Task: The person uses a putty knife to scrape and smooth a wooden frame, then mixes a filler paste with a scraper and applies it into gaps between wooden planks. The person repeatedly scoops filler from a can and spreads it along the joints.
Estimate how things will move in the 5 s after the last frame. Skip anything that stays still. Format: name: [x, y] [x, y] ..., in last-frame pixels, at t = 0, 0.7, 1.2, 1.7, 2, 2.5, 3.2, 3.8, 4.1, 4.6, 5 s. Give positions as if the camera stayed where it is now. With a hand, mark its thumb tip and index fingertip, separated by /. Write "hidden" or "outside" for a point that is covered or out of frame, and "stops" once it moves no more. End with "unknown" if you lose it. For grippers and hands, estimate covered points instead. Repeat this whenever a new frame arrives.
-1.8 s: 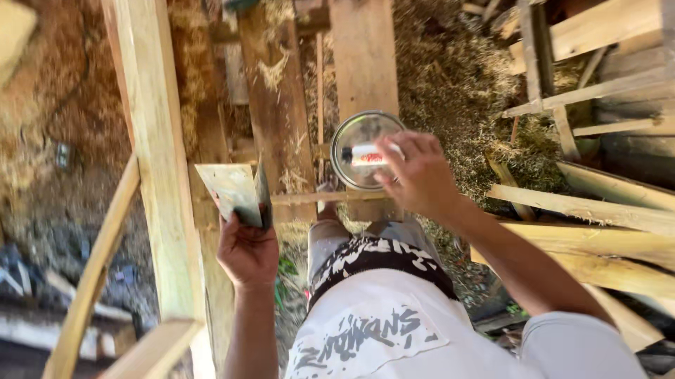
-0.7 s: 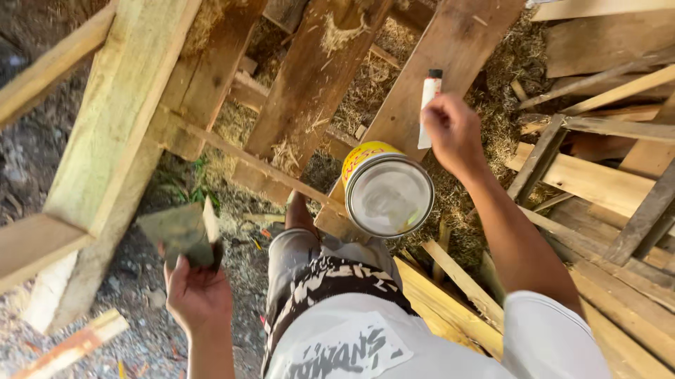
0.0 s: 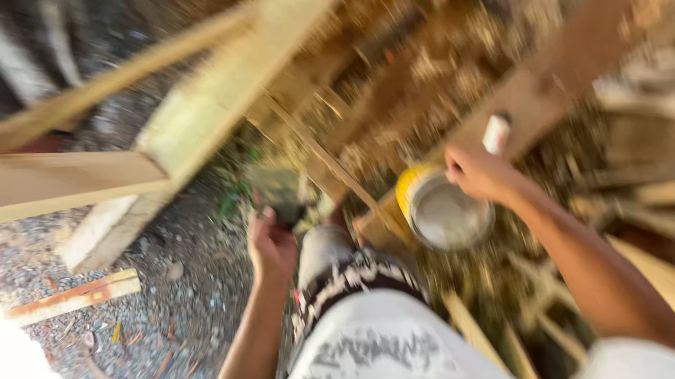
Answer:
round metal can lid: [450, 211] [452, 212] [451, 223] [393, 226] [330, 144] [347, 149] stops
metal scraper blade with red spot: [272, 192] [318, 174] [310, 170] [254, 176] [204, 198] [176, 232] [253, 215] [289, 302] [269, 305] [234, 311] [197, 314]
plain stained metal scraper blade: [322, 188] [334, 193] [302, 191] [273, 189] [244, 208] [201, 235] [279, 208] [313, 278] [304, 298] [265, 305] [231, 301]
left hand: [268, 213]/[258, 189] [310, 190]/[308, 179] [303, 187]/[301, 177] [249, 194]/[244, 184] [202, 218]/[198, 209] [174, 251]/[172, 241] [232, 230]/[242, 209] [277, 291]/[284, 281] [273, 322]/[279, 314] [238, 323]/[241, 316] [201, 325]/[206, 317]
right hand: [447, 177]/[455, 171] [452, 174]/[464, 169] [453, 190]/[467, 182] [413, 215]/[423, 207] [348, 167]/[351, 162] [324, 176]/[328, 174] [289, 248]/[291, 239] [358, 299]/[363, 284] [319, 298]/[308, 276] [258, 275]/[252, 276] [267, 289]/[264, 274]

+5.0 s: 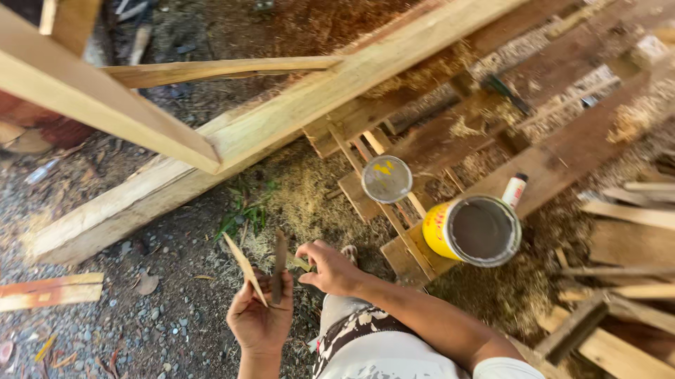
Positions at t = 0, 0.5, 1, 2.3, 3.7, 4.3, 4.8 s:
metal scraper blade with red spot: [246, 270] [318, 249] [396, 248] [371, 202] [372, 198] [372, 195] [371, 192]
plain stained metal scraper blade: [280, 265] [347, 236] [415, 226] [560, 244] [496, 227] [486, 224] [485, 226]
left hand: [245, 282]/[254, 274] [323, 274]/[313, 244] [380, 265]/[380, 244] [353, 212]/[359, 205] [356, 203]/[362, 202] [356, 199]/[362, 199] [356, 196]/[360, 197]
right hand: [302, 275]/[302, 260] [379, 287]/[367, 274] [420, 293]/[412, 265] [561, 264]/[561, 268] [498, 244]/[504, 246] [489, 241]/[492, 245] [496, 242]/[496, 246]

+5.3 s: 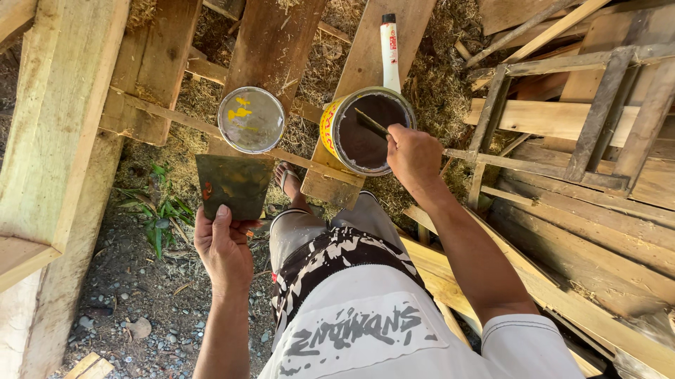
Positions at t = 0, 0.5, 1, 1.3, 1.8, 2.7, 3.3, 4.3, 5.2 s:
metal scraper blade with red spot: [233, 186] [230, 183] [231, 182] [232, 183] [245, 181] [309, 168] [366, 165] [401, 201] [438, 244]
plain stained metal scraper blade: [372, 123] [371, 130] [369, 131] [369, 130] [385, 134] [440, 138] [490, 155] [500, 240] [560, 304]
left hand: [221, 207]/[225, 199] [218, 205]/[222, 199] [218, 203]/[222, 194] [220, 204]/[223, 194] [232, 200]/[237, 193] [288, 180]/[296, 174] [340, 175]/[351, 161] [364, 209]/[383, 186] [395, 240]/[414, 220]
right hand: [388, 136]/[392, 138] [385, 138]/[388, 137] [379, 139]/[387, 140] [381, 137]/[389, 136] [397, 141]/[405, 144] [459, 147]/[459, 148] [522, 165]/[519, 163] [529, 238]/[529, 232] [627, 355]/[583, 291]

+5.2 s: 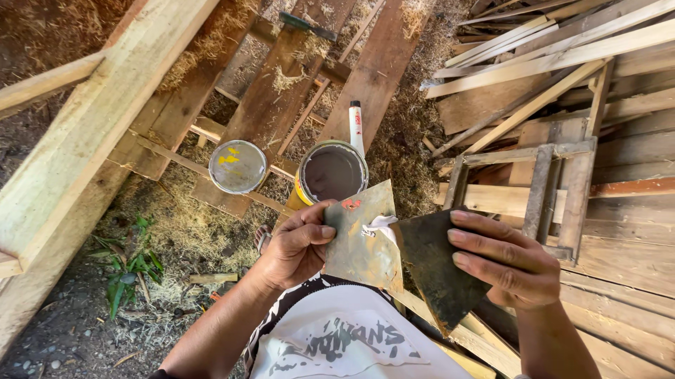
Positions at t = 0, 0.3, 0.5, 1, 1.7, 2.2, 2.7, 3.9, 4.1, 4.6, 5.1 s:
round metal can lid: [237, 166] [237, 166] [237, 166] [237, 166] [237, 166] [237, 166] [237, 166] [237, 165] [239, 163] [235, 162] [340, 139]
metal scraper blade with red spot: [364, 237] [352, 219] [329, 204] [230, 202] [168, 211] [118, 244] [98, 236] [15, 281] [24, 276] [33, 254] [82, 197]
plain stained metal scraper blade: [443, 265] [459, 250] [476, 181] [455, 141] [238, 196] [179, 224] [162, 224] [112, 262] [117, 259] [133, 253] [166, 216]
left hand: [328, 230]/[345, 217] [317, 217]/[334, 202] [291, 211]/[309, 192] [207, 221]/[214, 196] [173, 242]/[161, 227] [128, 269]/[124, 266] [103, 260]/[101, 257] [21, 311]/outside [27, 303]/[18, 297] [38, 284]/[26, 275] [80, 226]/[73, 220]
right hand: [490, 299]/[460, 255] [485, 259]/[482, 234] [500, 201]/[493, 201] [478, 154]/[482, 145] [238, 211]/[241, 205] [169, 248]/[170, 240] [154, 248]/[159, 246] [269, 176]/[267, 175] [270, 177]/[269, 174] [260, 172]/[259, 172] [354, 182]/[358, 179]

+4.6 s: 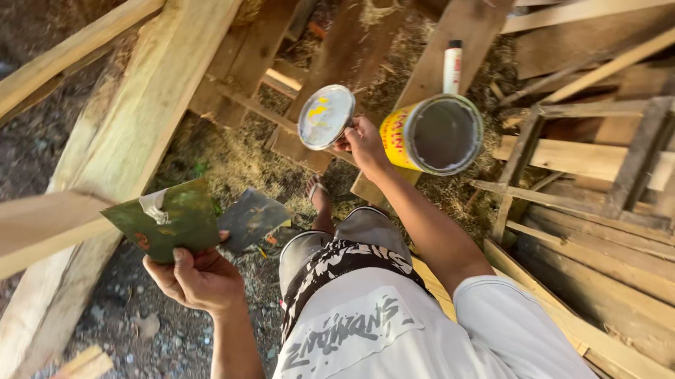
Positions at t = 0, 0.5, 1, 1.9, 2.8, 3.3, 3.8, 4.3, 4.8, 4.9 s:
round metal can lid: [326, 117] [485, 100] [454, 124] [488, 111] [464, 138] [456, 130] [450, 133] [446, 141] stops
metal scraper blade with red spot: [167, 220] [202, 161] [185, 178] [221, 216] [215, 221] [214, 221] [219, 233] [259, 271] [263, 334] [262, 338]
plain stained metal scraper blade: [252, 219] [281, 182] [265, 193] [299, 217] [291, 217] [290, 217] [298, 225] [330, 255] [326, 305] [316, 309]
left hand: [177, 250]/[164, 241] [205, 192]/[197, 185] [189, 209]/[183, 206] [231, 246]/[224, 243] [224, 248]/[219, 246] [224, 250]/[218, 246] [238, 262]/[227, 256] [266, 299]/[256, 288] [280, 363]/[276, 356] [276, 366]/[274, 362]
right hand: [348, 128]/[344, 128] [476, 148]/[485, 145] [450, 157]/[456, 155] [507, 140]/[518, 140] [494, 162]/[501, 161] [455, 172]/[458, 169] [445, 159]/[441, 143] [439, 152]/[433, 126] [381, 283]/[357, 314] [370, 321]/[341, 331]

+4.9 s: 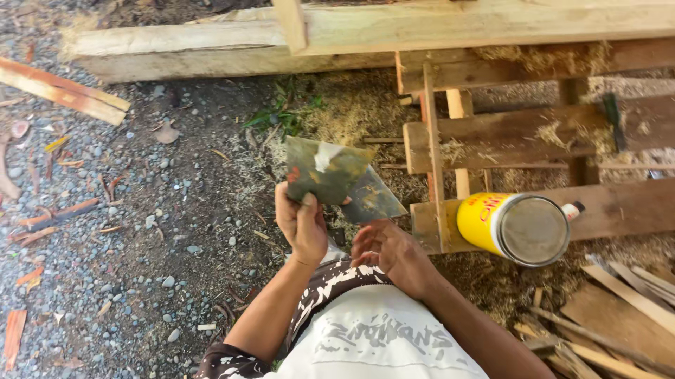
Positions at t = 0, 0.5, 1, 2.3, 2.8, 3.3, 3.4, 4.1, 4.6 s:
metal scraper blade with red spot: [325, 169] [242, 152] [163, 146] [234, 201] [232, 203] [227, 203] stops
plain stained metal scraper blade: [371, 197] [306, 167] [364, 153] [240, 143] [239, 140] [235, 150] [236, 149] [245, 150] [253, 160]
left hand: [308, 194]/[307, 193] [229, 177]/[230, 172] [152, 173]/[156, 166] [217, 173]/[229, 182] [216, 174]/[228, 184] [212, 171]/[226, 180] [210, 171]/[222, 180] [211, 170]/[221, 180] [210, 166]/[217, 177]
right hand: [407, 234]/[366, 228] [304, 192]/[302, 200] [352, 183]/[359, 173] [252, 129]/[223, 117] [251, 122]/[222, 119] [238, 139]/[211, 126] [237, 136]/[213, 126] [255, 131]/[224, 121] [263, 141]/[242, 131]

